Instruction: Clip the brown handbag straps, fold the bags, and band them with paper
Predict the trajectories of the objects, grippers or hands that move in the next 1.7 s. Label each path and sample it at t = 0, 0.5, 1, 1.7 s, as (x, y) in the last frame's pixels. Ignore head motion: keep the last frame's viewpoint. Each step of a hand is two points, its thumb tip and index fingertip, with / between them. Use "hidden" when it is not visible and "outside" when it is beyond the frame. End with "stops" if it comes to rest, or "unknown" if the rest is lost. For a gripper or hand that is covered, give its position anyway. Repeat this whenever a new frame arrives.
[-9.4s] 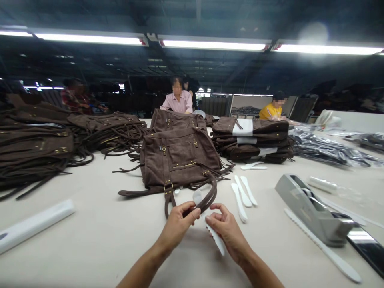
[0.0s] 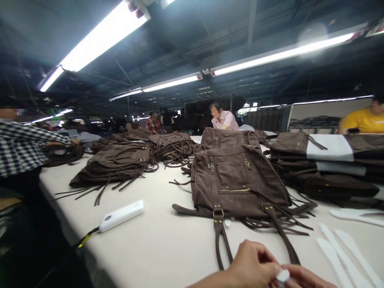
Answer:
white plastic strap clip: (283, 276) (291, 269) (285, 267) (288, 264)
left hand: (280, 272)/(284, 273) (290, 282)/(291, 280) (286, 267)/(280, 265) (283, 265)/(292, 273)

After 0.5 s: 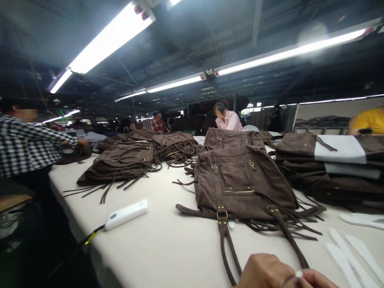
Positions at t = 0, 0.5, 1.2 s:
left hand: outside/(299, 286) (294, 272)/(288, 270) (290, 270)/(301, 279)

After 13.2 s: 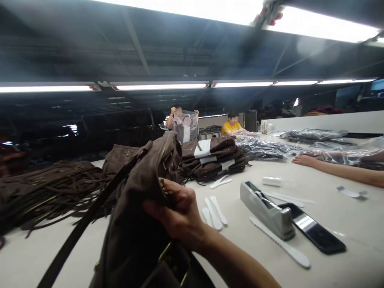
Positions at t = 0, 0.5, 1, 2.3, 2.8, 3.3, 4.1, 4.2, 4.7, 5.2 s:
brown handbag: (144, 220) (119, 182) (130, 215) (122, 209) (108, 224) (115, 227) (120, 223) (122, 220) (117, 222) (111, 230)
white plastic strap clip: (221, 183) (221, 183) (221, 183) (221, 183) (221, 183) (221, 183) (221, 183) (221, 183) (218, 183) (221, 202)
white serrated plastic strip: (213, 214) (213, 214) (213, 214) (213, 214) (213, 214) (213, 214) (213, 214) (212, 219) (207, 230) (207, 230)
white serrated plastic strip: (219, 210) (219, 210) (219, 210) (219, 210) (219, 210) (219, 210) (212, 204) (209, 207) (212, 220) (212, 220)
right hand: (141, 206)/(147, 202) (159, 180)/(159, 174) (178, 235)/(178, 228) (156, 223)/(148, 226) unknown

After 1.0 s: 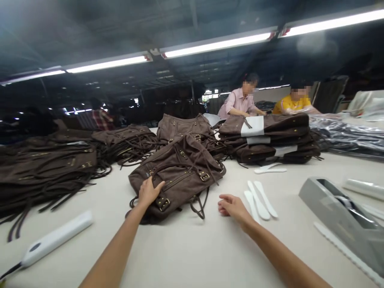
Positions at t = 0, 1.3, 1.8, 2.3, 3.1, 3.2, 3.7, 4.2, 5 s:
brown handbag: (177, 174) (172, 168) (165, 179) (171, 183) (172, 180) (173, 178) (169, 178) (165, 182) (167, 181)
white plastic strap clip: (271, 170) (271, 170) (271, 170) (271, 170) (271, 170) (271, 170) (265, 169) (266, 189) (232, 223)
white serrated plastic strip: (258, 201) (258, 201) (258, 201) (258, 201) (258, 201) (257, 205) (255, 216) (255, 216) hidden
white serrated plastic strip: (266, 198) (266, 198) (266, 198) (266, 198) (262, 190) (257, 192) (264, 209) stops
left hand: (163, 182)/(154, 177) (154, 176)/(154, 173) (181, 219)/(187, 204) outside/(218, 268) (243, 223)/(243, 229) (243, 224)/(243, 232) (239, 221)/(242, 230) (239, 221)/(241, 229) (222, 198)/(225, 203)
right hand: (218, 206)/(218, 200) (197, 188)/(191, 188) unknown

